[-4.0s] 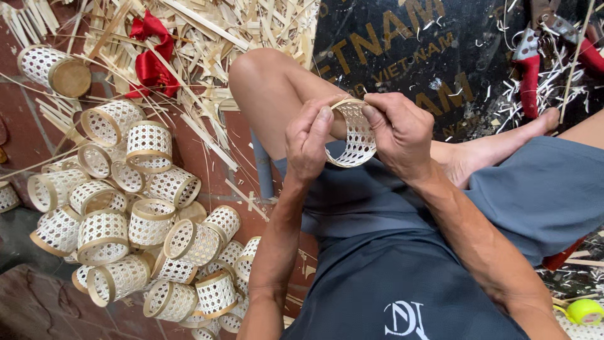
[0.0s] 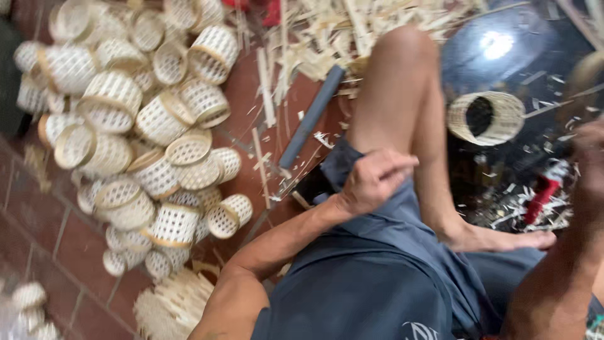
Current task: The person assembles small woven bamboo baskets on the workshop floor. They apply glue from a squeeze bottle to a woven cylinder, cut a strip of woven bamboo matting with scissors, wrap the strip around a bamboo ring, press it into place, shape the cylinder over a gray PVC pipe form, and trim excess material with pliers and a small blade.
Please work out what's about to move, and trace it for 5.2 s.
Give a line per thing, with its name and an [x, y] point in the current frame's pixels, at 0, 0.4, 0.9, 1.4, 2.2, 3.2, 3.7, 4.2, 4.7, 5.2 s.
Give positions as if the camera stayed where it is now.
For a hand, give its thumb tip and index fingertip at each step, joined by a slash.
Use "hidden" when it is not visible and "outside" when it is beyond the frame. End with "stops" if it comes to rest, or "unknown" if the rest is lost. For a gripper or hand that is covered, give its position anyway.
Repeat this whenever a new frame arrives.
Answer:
bamboo ring: hidden [475, 161] [523, 152] outside outside outside outside hidden hidden hidden
bamboo ring: hidden hidden hidden hidden outside [513, 171] [511, 245] [558, 229] [507, 176] [473, 150]
teal clothespin: hidden hidden hidden hidden [492, 1] [492, 156] [556, 266] hidden hidden hidden
purple clothespin: hidden hidden hidden hidden [528, 0] [491, 214] [585, 265] hidden hidden hidden
left hand: [409, 171]/[413, 159] [437, 149]/[448, 131] [471, 80]/[475, 68] outside outside [478, 185]/[480, 185] [485, 255]/[491, 253] [523, 215]/[533, 217] [482, 171]/[502, 143] [457, 138]/[464, 120]
right hand: [546, 147]/[559, 137] [496, 212]/[500, 203] [565, 165]/[573, 155] outside [534, 101]/[601, 66] [493, 227]/[493, 201] [572, 276]/[589, 252] outside [546, 176]/[549, 160] [507, 149]/[513, 139]

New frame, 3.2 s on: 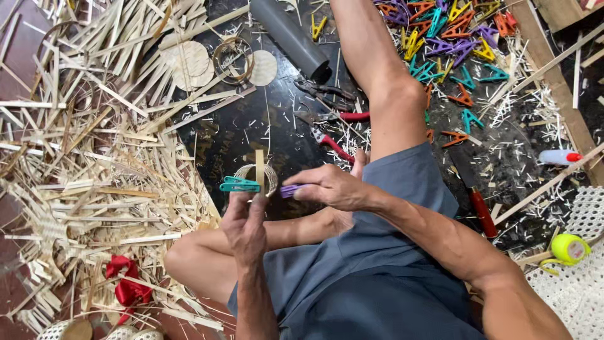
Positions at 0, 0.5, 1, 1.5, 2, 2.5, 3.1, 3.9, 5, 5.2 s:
woven bamboo cylinder basket: [255, 179] [255, 179] [255, 179] [255, 179] [255, 179] [255, 179] [255, 169] [257, 169] stops
bamboo ring: [260, 171] [315, 186] [305, 156] [268, 170] [254, 179] [254, 183] [254, 170] [257, 169] stops
teal clothespin: [240, 185] [328, 167] hidden hidden hidden hidden hidden hidden hidden hidden
purple clothespin: [291, 191] [331, 149] hidden hidden hidden hidden hidden hidden hidden hidden
left hand: [264, 195]/[263, 194] [319, 207]/[318, 202] [287, 176]/[294, 168] [240, 201]/[222, 185] [244, 187]/[232, 179] [247, 192]/[232, 185] [242, 173]/[233, 166] [233, 161]/[240, 153] [246, 182]/[243, 175] [248, 184]/[245, 177]
right hand: [298, 194]/[284, 185] [331, 163]/[327, 140] [364, 98]/[357, 101] [271, 150]/[264, 143] [259, 158]/[251, 155] [259, 161]/[248, 155] [253, 151]/[250, 147] [250, 149]/[256, 149] [270, 158]/[272, 155] [269, 158]/[271, 156]

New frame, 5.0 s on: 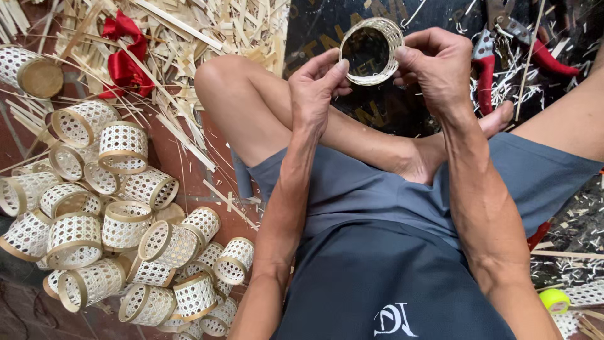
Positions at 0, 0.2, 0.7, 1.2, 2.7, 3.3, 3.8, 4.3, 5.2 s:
woven bamboo cylinder basket: [372, 52] [372, 52] [373, 70] [380, 72] [375, 83] [384, 79] [386, 82] [387, 74] [384, 83]
bamboo ring: [370, 55] [370, 54] [371, 68] [380, 72] hidden hidden hidden hidden hidden
left hand: [345, 57]/[342, 42] [344, 60]/[341, 46] [358, 71]/[336, 40] [364, 40]/[373, 27] [362, 51]/[358, 60] [369, 46]/[364, 55] [373, 43]/[367, 53] [369, 48]/[374, 44] [359, 52]/[367, 37]
right hand: [399, 49]/[400, 45] [398, 48]/[398, 46] [372, 45]/[373, 27] [397, 48]/[393, 22] [382, 59]/[388, 58] [375, 47]/[377, 38] [378, 55]/[386, 48] [425, 36]/[418, 14] [424, 62]/[426, 60]

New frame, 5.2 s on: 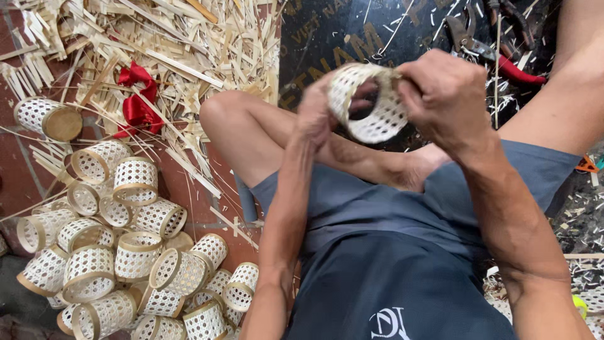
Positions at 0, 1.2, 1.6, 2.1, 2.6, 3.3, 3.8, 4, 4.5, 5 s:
woven bamboo cylinder basket: [368, 103] [370, 96] [371, 100] [373, 104] [368, 104] [370, 105] [374, 89] [374, 89] [374, 85] [373, 96]
left hand: [344, 79]/[350, 66] [363, 74]/[364, 70] [362, 72]/[361, 81] [365, 72]/[362, 80] [356, 91]/[341, 60] [349, 121]/[345, 115] [348, 127]/[342, 115] [349, 128]/[343, 117] [347, 133]/[343, 113] [346, 105]/[347, 99]
right hand: [399, 82]/[401, 81] [384, 71]/[393, 77] [374, 72]/[386, 76] [365, 81]/[376, 77] [401, 84]/[400, 82] [395, 107]/[399, 98] [405, 116]/[415, 102] [404, 117]/[414, 102] [405, 111]/[414, 97] [401, 96]/[401, 92]

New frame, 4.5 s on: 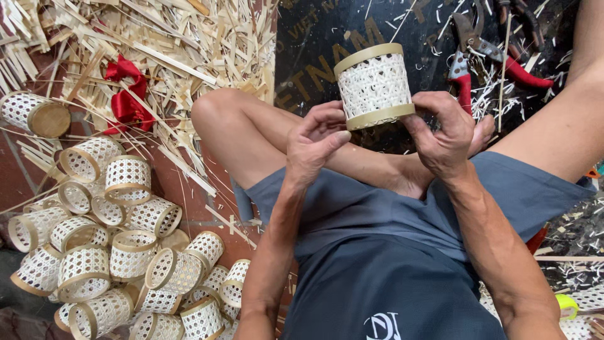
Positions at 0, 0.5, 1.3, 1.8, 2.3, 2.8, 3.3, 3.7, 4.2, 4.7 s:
narrow gray PVC pipe: [243, 204] [243, 204] [243, 204] [227, 177] [213, 151] [185, 116] [376, 72] [328, 99] [155, 154] hidden
long flat bamboo strip: hidden hidden hidden outside outside outside [527, 127] [463, 137] [413, 157] [342, 199]
left hand: [345, 135]/[341, 115] [344, 105]/[346, 97] [356, 105]/[353, 93] [209, 146]/[201, 140] [234, 168]/[217, 167] [207, 133]/[208, 118] [344, 110]/[375, 100] [310, 116]/[337, 119] [160, 159]/[177, 157] [244, 173]/[256, 154]
right hand: [405, 113]/[416, 100] [402, 97]/[402, 92] [400, 71]/[405, 67] outside outside outside [534, 120]/[518, 117] [490, 140]/[464, 126] [445, 166]/[437, 150] [330, 183]/[319, 183]

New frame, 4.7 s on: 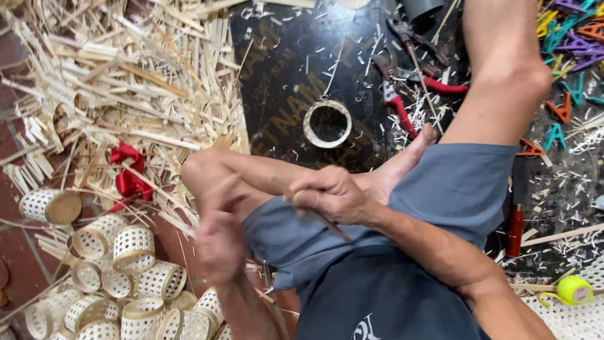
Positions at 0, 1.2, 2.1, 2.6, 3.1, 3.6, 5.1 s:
long flat bamboo strip: [311, 210] [351, 195] [336, 192] [329, 198] [300, 229] [250, 251] [212, 169]
red-handled knife: [516, 215] [498, 250] [415, 253] [411, 255] [366, 255] [340, 278] [314, 129]
left hand: [224, 204]/[233, 187] [385, 208]/[397, 201] [378, 229]/[391, 224] [387, 242]/[389, 225] [336, 249]/[335, 239] [261, 252]/[236, 230] [219, 212]/[224, 200]
right hand: [297, 197]/[289, 200] [491, 233]/[506, 211] [433, 273]/[402, 232] [431, 275]/[400, 239] [375, 272]/[345, 242] [286, 257]/[257, 257] [236, 77]/[240, 72]

